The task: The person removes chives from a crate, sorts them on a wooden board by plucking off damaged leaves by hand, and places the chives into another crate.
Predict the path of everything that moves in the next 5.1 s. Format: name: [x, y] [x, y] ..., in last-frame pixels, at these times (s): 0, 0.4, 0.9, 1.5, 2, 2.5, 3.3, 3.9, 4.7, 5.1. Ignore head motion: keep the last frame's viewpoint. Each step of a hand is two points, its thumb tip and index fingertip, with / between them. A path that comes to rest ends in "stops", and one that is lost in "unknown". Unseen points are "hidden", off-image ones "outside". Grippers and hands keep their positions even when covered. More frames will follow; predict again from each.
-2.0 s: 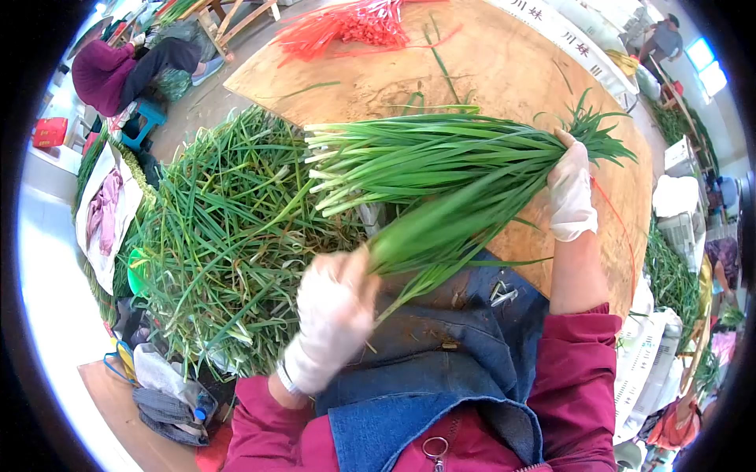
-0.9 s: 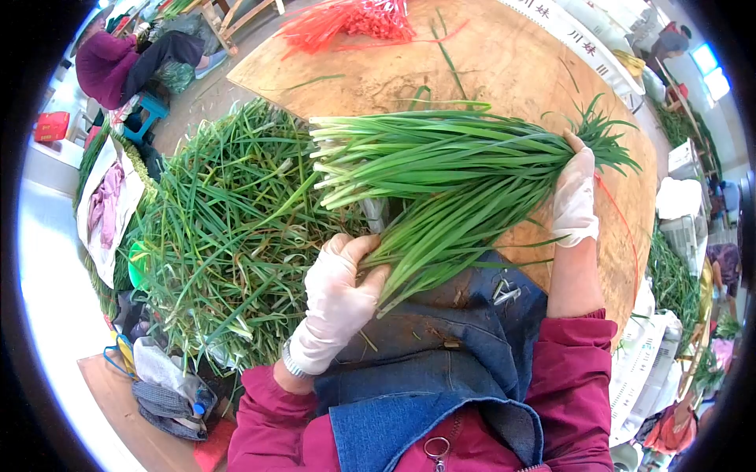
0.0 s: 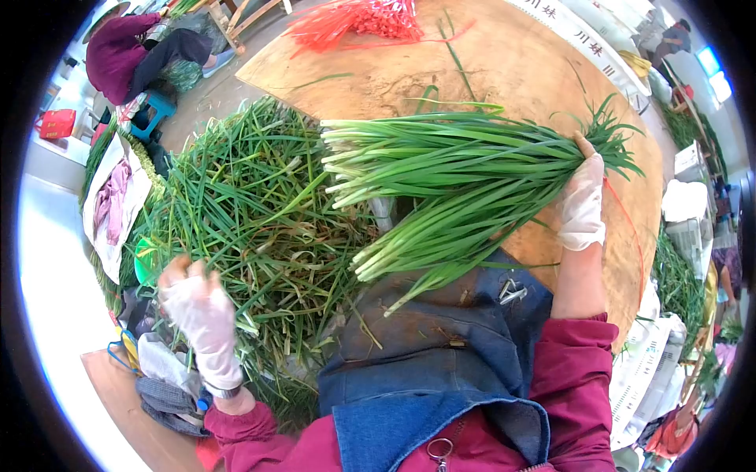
left hand: [210, 274]/[205, 268] [387, 247]/[386, 239] [199, 271]/[196, 264] [373, 242]/[375, 233] [378, 236]/[376, 231] [389, 227]/[387, 226] [202, 268]/[199, 269] [354, 262]/[355, 258] [179, 263]/[177, 254] [367, 221]/[368, 203]
right hand: [578, 137]/[559, 136] [592, 139]/[575, 137] [600, 149]/[592, 151] [595, 148]/[583, 144] [590, 147]/[580, 149] [601, 146]/[585, 144] [587, 145]/[570, 144] [587, 144]/[575, 147] [585, 144]/[570, 147] [586, 145]/[568, 146]

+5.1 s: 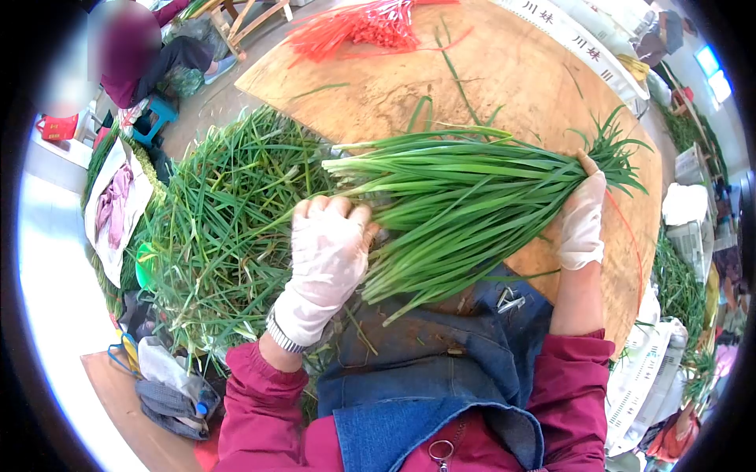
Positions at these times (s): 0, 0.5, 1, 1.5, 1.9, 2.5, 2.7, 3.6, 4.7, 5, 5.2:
left hand: [361, 231]/[362, 214] [205, 243]/[208, 238] [366, 202]/[361, 195] [195, 267]/[185, 251] [374, 238]/[372, 229] [383, 232]/[382, 218] [384, 222]/[386, 221] [298, 249]/[299, 251] [319, 252]/[322, 243] [196, 284]/[192, 274] [380, 265]/[376, 249]

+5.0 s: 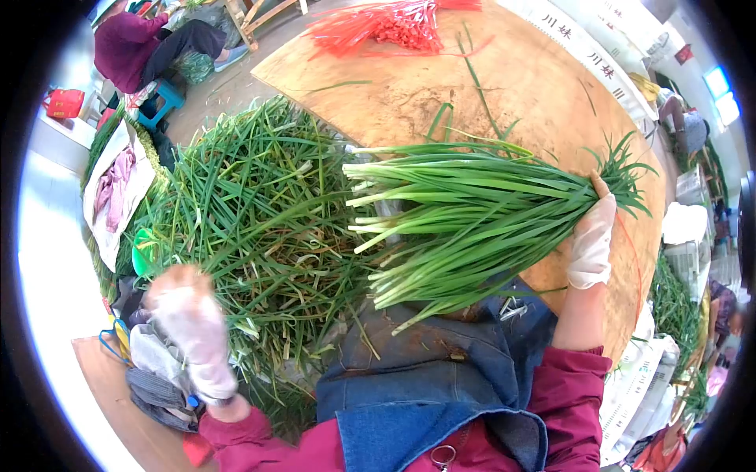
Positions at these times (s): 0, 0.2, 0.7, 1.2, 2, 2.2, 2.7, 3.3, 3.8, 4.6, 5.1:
bunch of green chives: [491, 212] [493, 212] [498, 221] [498, 225] [502, 222] stops
left hand: [201, 277]/[198, 267] [395, 268]/[391, 251] [179, 298]/[174, 289] [389, 266]/[390, 256] [411, 233]/[401, 217] [413, 238]/[403, 226] [420, 243]/[417, 244] [367, 240]/[359, 237] [326, 272]/[323, 258] [383, 228]/[378, 219] [422, 234]/[421, 225]
right hand: [594, 175]/[576, 175] [594, 176]/[576, 174] [615, 177]/[606, 179] [613, 189]/[603, 189] stops

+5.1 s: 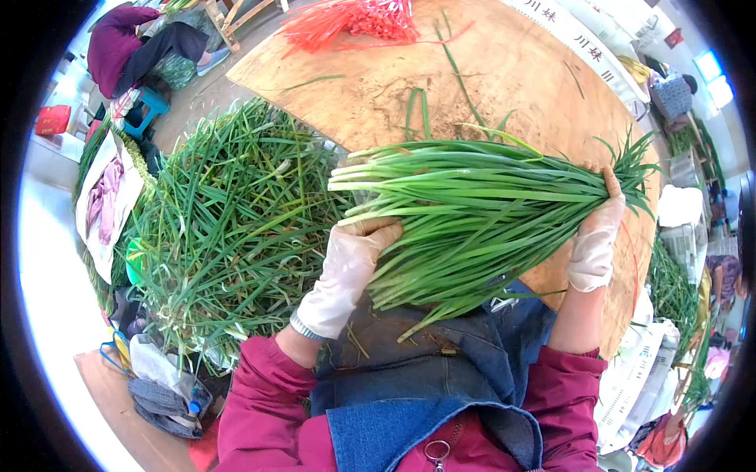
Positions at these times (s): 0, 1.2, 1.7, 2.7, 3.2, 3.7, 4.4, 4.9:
left hand: [400, 230]/[400, 220] [391, 230]/[388, 220] [217, 265]/[216, 248] [362, 204]/[361, 173] [379, 195]/[382, 163] [381, 207]/[380, 198] [204, 261]/[215, 253] [366, 220]/[372, 190]
right hand: [607, 168]/[598, 169] [604, 170]/[595, 172] [598, 167]/[589, 169] [589, 161]/[577, 164] stops

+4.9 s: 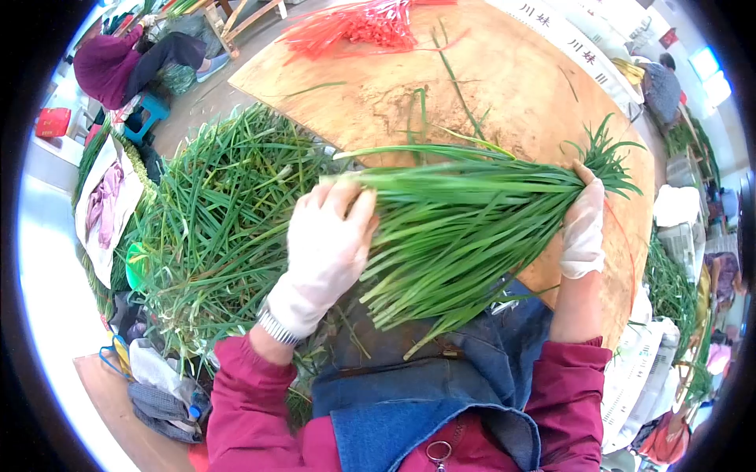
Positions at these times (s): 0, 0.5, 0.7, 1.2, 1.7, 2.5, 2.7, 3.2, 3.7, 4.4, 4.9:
left hand: [367, 221]/[373, 192] [398, 204]/[407, 185] [387, 205]/[390, 198] [219, 258]/[209, 245] [344, 210]/[348, 207] [162, 257]/[156, 245] [290, 242]/[286, 220] [161, 272]/[159, 265] [380, 226]/[383, 212] [357, 226]/[352, 205] [375, 205]/[386, 206]

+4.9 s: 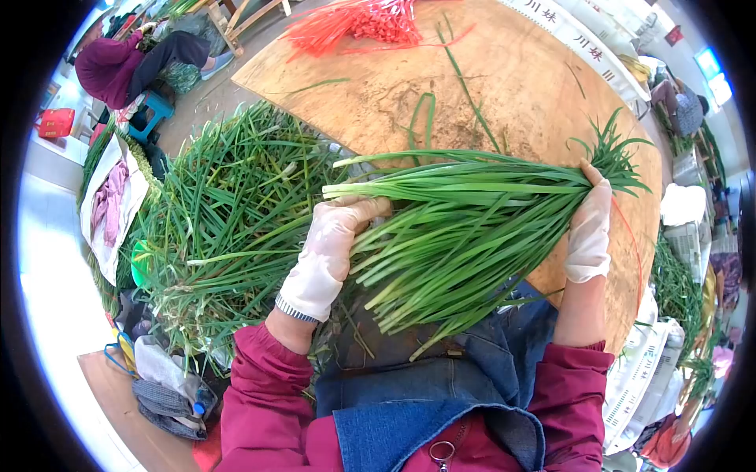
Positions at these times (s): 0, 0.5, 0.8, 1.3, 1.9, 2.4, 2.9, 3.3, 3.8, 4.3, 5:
bunch of green chives: [482, 222] [482, 223] [483, 224] [500, 227] [518, 253] [534, 274] [533, 270] [534, 268] [538, 293] [547, 305] [556, 340]
left hand: [380, 203]/[391, 204] [378, 214]/[388, 204] [353, 236]/[355, 248] [184, 257]/[178, 238] [370, 261]/[378, 248] [415, 297]/[417, 290] [408, 276]/[412, 270] [417, 304]/[418, 291] [278, 279]/[274, 261] [263, 253]/[263, 243] [440, 288]/[448, 281]
right hand: [586, 162]/[572, 168] [587, 161]/[573, 166] [589, 154]/[578, 162] [608, 172]/[602, 179] [641, 191]/[631, 199] [655, 216]/[645, 218] [656, 229]/[652, 218] [652, 224]/[648, 218] [663, 262]/[658, 260] [667, 284]/[666, 277] [682, 341]/[689, 328]

